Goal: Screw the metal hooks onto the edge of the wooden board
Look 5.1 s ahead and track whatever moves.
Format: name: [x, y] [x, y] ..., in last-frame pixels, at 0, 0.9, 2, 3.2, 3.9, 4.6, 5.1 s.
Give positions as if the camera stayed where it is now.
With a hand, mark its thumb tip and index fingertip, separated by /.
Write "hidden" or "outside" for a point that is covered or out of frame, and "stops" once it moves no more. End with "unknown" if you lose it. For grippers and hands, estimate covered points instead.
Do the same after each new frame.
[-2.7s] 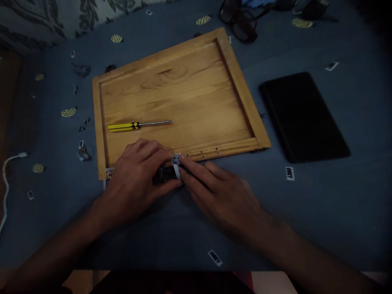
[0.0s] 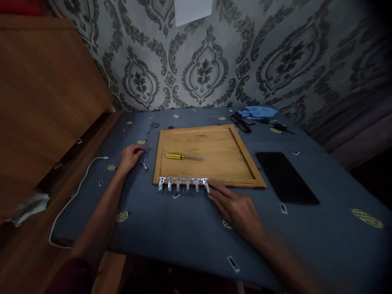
small metal screw: hidden hidden [151, 148] [209, 175] [209, 177] [207, 180] [207, 180]
left hand: [146, 150]/[143, 146] [144, 152]/[145, 152] [151, 146]/[149, 148] [210, 177]/[206, 176] [210, 179]/[208, 177] [206, 194]/[206, 175] [208, 195]/[210, 174]

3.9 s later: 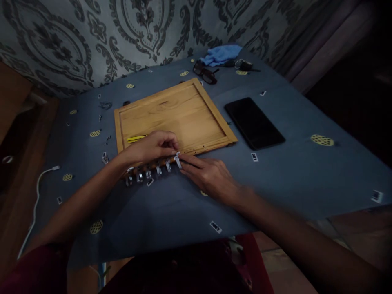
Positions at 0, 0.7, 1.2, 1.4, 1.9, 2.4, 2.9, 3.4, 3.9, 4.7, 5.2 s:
left hand: [177, 154]/[176, 152] [177, 172]/[172, 151] [180, 171]/[177, 148] [181, 173]/[177, 148] [180, 169]/[176, 149] stops
right hand: [182, 169]/[177, 166] [183, 168]/[176, 166] [184, 169]/[176, 166] [184, 171]/[177, 166] [190, 172]/[177, 165] [190, 171]/[177, 166] [192, 165]/[177, 158] [191, 165]/[175, 157] [191, 165]/[176, 156] [192, 156]/[177, 150] [148, 141]/[139, 139]

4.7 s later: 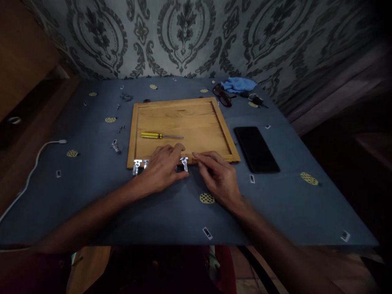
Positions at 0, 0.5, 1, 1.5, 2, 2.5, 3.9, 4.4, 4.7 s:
yellow-handled screwdriver: [162, 136] [159, 135] [221, 112] [212, 140] [206, 142] [204, 145] [187, 141] [186, 143] [194, 143]
right hand: [202, 162]/[190, 153] [162, 138]/[153, 135] [209, 110]/[216, 114] [204, 138]/[211, 143] [194, 142]/[205, 147] [190, 146]/[200, 146] [173, 146]/[185, 139] [177, 141]/[184, 138] [191, 137]/[188, 125]

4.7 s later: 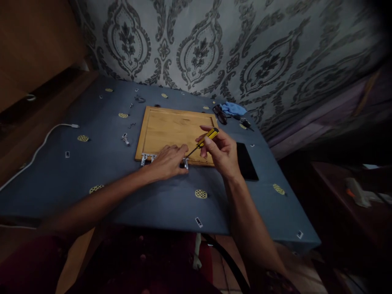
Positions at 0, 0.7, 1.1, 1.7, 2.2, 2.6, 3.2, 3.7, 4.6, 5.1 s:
right hand: [203, 137]/[200, 129] [201, 140]/[198, 137] [204, 137]/[205, 140] [203, 139]/[205, 141] [201, 140]/[203, 140] [200, 141]/[199, 139] [197, 142]/[199, 138] [197, 142]/[200, 143] [199, 140]/[202, 144] [194, 144]/[200, 147]

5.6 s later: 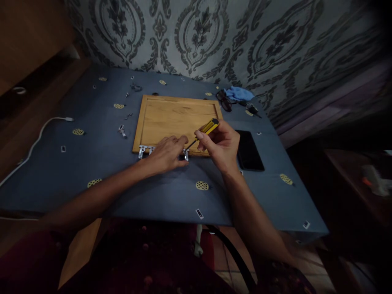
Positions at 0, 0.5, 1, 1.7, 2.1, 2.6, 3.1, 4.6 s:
right hand: [191, 133]/[202, 134] [193, 133]/[201, 134] [187, 140]/[194, 137] [193, 132]/[204, 135] [193, 133]/[203, 135] [193, 134]/[196, 130] [190, 136]/[194, 134] [198, 130]/[207, 132]

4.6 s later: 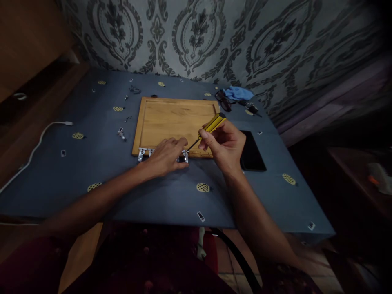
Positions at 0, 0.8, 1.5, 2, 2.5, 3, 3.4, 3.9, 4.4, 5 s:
right hand: [196, 132]/[206, 134] [191, 136]/[202, 136] [191, 140]/[197, 135] [190, 138]/[204, 137] [191, 136]/[205, 136] [189, 140]/[195, 132] [188, 143]/[197, 139] [191, 143]/[194, 137] [194, 134]/[204, 134] [189, 138]/[200, 138]

